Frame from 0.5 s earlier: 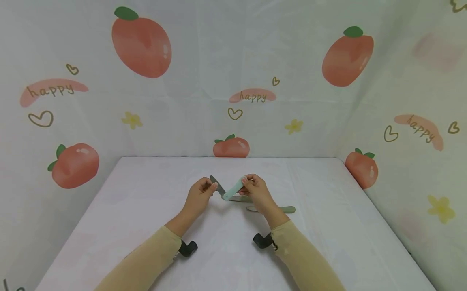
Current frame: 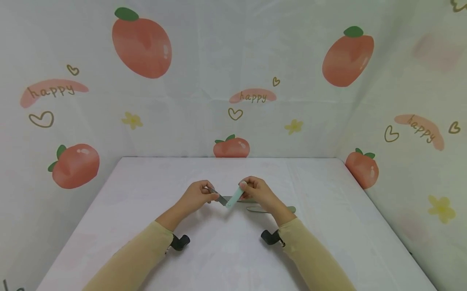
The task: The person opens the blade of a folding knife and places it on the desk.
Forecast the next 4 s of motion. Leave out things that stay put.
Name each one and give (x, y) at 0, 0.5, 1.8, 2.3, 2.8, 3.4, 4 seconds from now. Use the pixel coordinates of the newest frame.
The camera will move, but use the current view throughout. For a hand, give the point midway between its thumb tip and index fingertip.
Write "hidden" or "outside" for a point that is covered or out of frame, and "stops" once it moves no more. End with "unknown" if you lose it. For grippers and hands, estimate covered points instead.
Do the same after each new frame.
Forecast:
mint-handled folding knife: (231, 203) (230, 209) (225, 186) (226, 182) (223, 189) (220, 200) (214, 205)
left hand: (214, 196) (213, 199) (205, 185) (206, 184) (203, 188) (197, 200) (191, 203)
right hand: (238, 186) (238, 196) (244, 182) (245, 180) (241, 189) (240, 200) (235, 208)

